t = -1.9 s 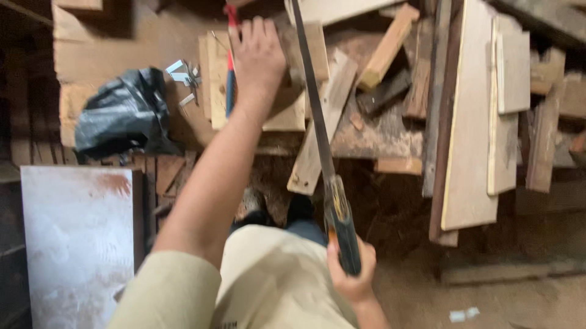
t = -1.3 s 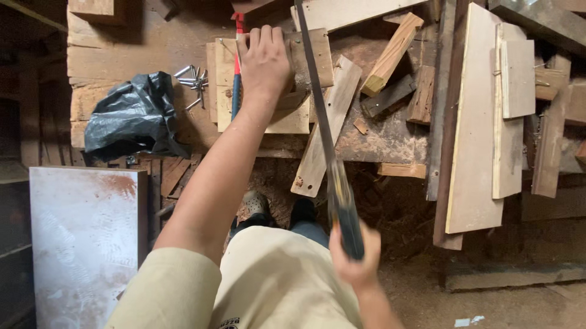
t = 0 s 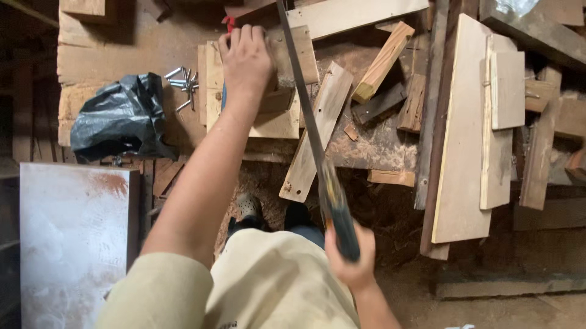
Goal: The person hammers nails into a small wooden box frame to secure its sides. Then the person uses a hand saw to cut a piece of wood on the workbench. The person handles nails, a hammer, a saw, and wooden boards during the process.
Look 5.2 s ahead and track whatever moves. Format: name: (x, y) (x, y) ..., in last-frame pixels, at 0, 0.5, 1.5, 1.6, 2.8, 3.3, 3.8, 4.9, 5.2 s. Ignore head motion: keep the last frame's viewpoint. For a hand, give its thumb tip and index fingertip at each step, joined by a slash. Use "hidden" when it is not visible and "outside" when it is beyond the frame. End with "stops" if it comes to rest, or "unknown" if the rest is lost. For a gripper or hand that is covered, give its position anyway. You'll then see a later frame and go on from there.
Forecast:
hand saw with dark handle: (320, 155) (310, 111) (318, 116) (318, 126) (314, 140) (327, 132) (324, 136) (302, 122) (306, 132)
small wooden box frame: (277, 66) (277, 60) (276, 57) (275, 53) (273, 58) (281, 58) (277, 58) (279, 69) (281, 72)
left hand: (270, 35)/(262, 28) (266, 31)/(260, 27) (266, 24)/(259, 21) (265, 26)/(259, 23) (258, 32)/(263, 23) (270, 27)/(271, 23) (275, 27)/(270, 24) (284, 48)/(275, 35) (282, 47)/(280, 43)
right hand: (327, 231)/(328, 231) (324, 197)/(327, 198) (332, 199)/(335, 200) (332, 210)/(336, 212) (324, 239)/(331, 230) (341, 225)/(341, 223) (342, 225)/(340, 214) (305, 207)/(313, 190) (311, 226)/(316, 205)

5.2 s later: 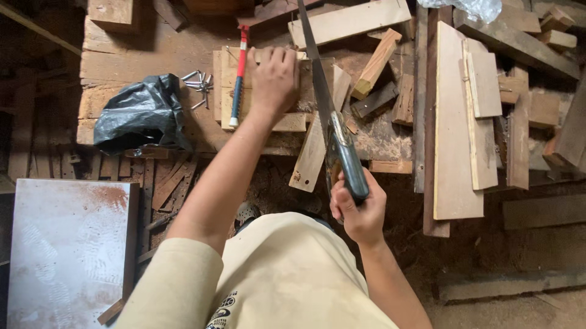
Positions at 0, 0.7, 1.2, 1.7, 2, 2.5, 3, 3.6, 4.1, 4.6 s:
hand saw with dark handle: (329, 114) (321, 78) (326, 99) (330, 106) (326, 82) (336, 102) (344, 85) (337, 105) (346, 143) (365, 171)
small wooden box frame: (293, 82) (292, 78) (294, 77) (295, 75) (293, 77) (288, 74) (280, 70) (289, 78) (290, 83) (282, 82)
left hand: (295, 61)/(292, 59) (294, 37)/(289, 48) (290, 46)/(289, 51) (296, 35)/(288, 45) (296, 39)/(287, 49) (288, 35)/(281, 48) (284, 26)/(274, 34) (304, 116)/(277, 51) (298, 121)/(274, 58) (297, 115)/(272, 50)
right hand: (338, 192)/(338, 179) (339, 130)/(334, 122) (355, 187)/(349, 164) (364, 191)/(353, 172) (348, 151)/(335, 137) (365, 181)/(350, 162) (379, 162)/(359, 138) (367, 176)/(367, 162) (390, 223)/(391, 207) (420, 266)/(424, 259)

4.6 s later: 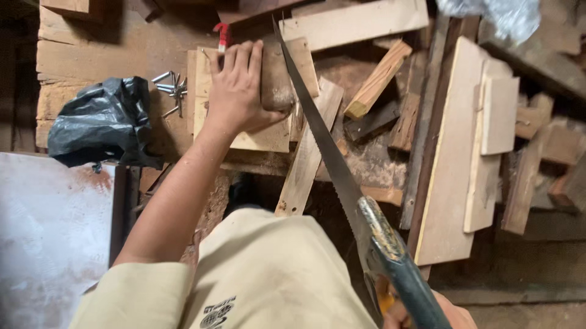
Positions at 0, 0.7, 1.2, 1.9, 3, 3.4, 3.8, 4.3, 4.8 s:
hand saw with dark handle: (353, 192) (332, 164) (319, 144) (330, 166) (327, 164) (331, 180) stops
small wooden box frame: (267, 80) (273, 84) (275, 73) (275, 73) (280, 73) stops
left hand: (284, 120)/(257, 41) (287, 114)/(261, 43) (276, 46)/(261, 36) (272, 43)/(257, 43) stops
right hand: (389, 310)/(397, 299) (389, 272)/(374, 214) (347, 261)/(342, 211) (347, 252)/(351, 248) (335, 249)/(338, 248) (346, 272)/(344, 270) (344, 273)/(345, 268) (343, 269)/(345, 269) (344, 265)/(344, 262)

